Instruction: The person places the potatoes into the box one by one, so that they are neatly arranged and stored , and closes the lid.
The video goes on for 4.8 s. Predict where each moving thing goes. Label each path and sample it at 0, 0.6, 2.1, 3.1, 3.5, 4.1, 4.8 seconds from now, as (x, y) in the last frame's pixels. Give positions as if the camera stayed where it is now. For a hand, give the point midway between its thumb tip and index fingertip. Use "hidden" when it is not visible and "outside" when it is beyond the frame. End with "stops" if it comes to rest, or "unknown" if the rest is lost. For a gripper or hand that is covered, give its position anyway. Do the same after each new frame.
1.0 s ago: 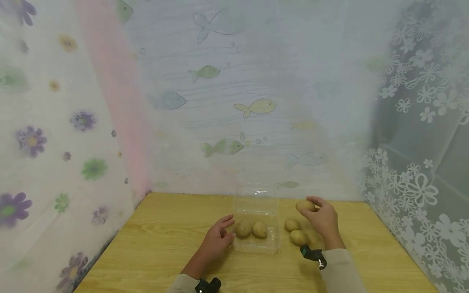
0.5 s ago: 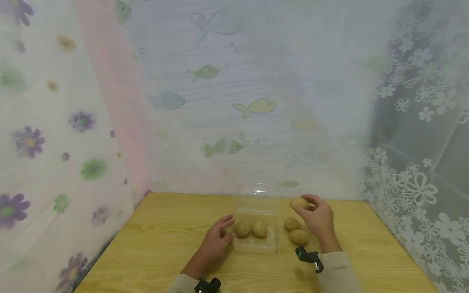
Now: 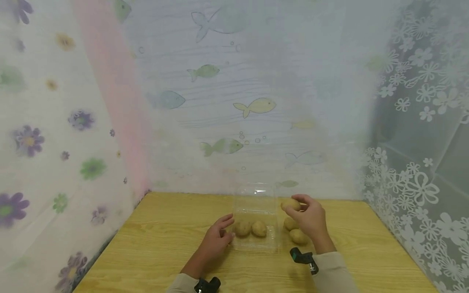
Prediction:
yellow potato: (291, 205) (279, 209) (262, 218) (256, 226) (252, 230) (248, 234) (246, 236)
right hand: (285, 202) (273, 207) (257, 215) (248, 224) (245, 227) (241, 231) (241, 232)

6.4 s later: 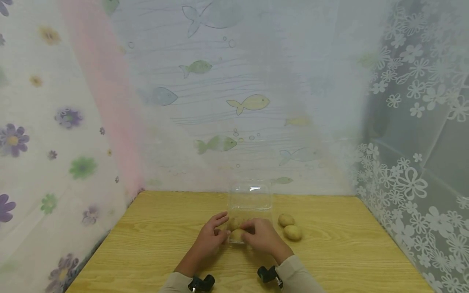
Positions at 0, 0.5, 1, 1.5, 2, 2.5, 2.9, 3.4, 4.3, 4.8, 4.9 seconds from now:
right hand: (239, 230) (239, 230) (239, 231) (240, 231) (241, 229) (252, 215) (262, 208) (274, 207) (283, 210) (282, 216) (282, 216)

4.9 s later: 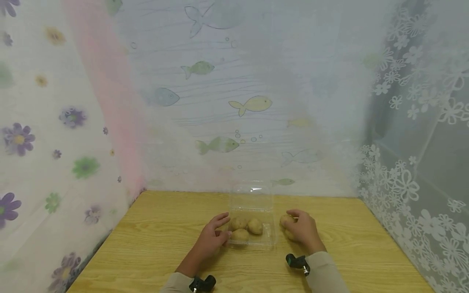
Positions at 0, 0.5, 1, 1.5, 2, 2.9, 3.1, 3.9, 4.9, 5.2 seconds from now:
yellow potato: (287, 221) (287, 221) (286, 220) (284, 214) (281, 212) (280, 213) (279, 214) (274, 218) (265, 226) (260, 226)
right hand: (283, 217) (283, 218) (282, 215) (279, 209) (276, 208) (274, 208) (272, 209) (268, 214) (258, 223) (255, 224)

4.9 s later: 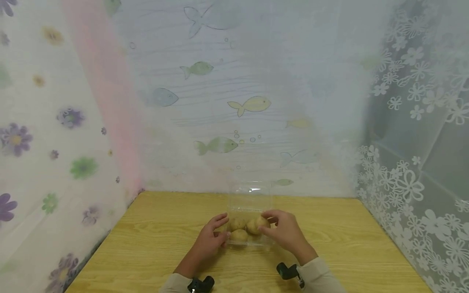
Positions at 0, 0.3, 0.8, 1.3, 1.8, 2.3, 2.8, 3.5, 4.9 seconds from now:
yellow potato: (263, 224) (259, 224) (255, 228) (255, 230) stops
right hand: (257, 221) (253, 223) (251, 227) (249, 229) (250, 230) (249, 230) (249, 230) (249, 230) (257, 231)

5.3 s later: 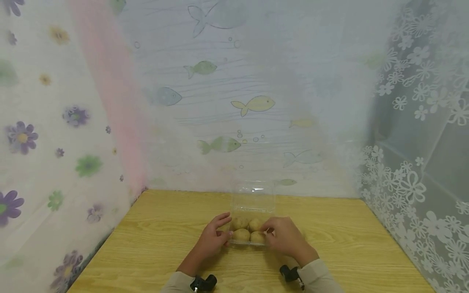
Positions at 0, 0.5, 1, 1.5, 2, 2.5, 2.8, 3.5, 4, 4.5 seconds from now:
yellow potato: (297, 234) (297, 234) (297, 234) (297, 234) (294, 233) (294, 233) (295, 233) (296, 232) (296, 226) (295, 220)
right hand: (262, 232) (274, 221) (288, 216) (290, 222) (287, 231) (289, 233) (289, 233) (290, 230) (289, 223) (287, 216)

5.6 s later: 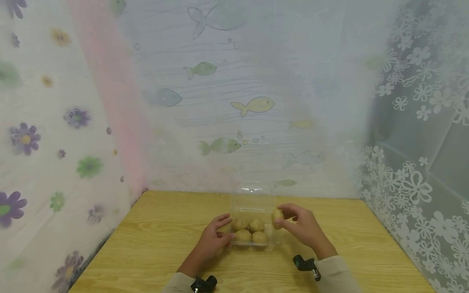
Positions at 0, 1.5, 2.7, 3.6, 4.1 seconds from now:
yellow potato: (278, 217) (269, 226) (268, 230) stops
right hand: (273, 214) (265, 223) stops

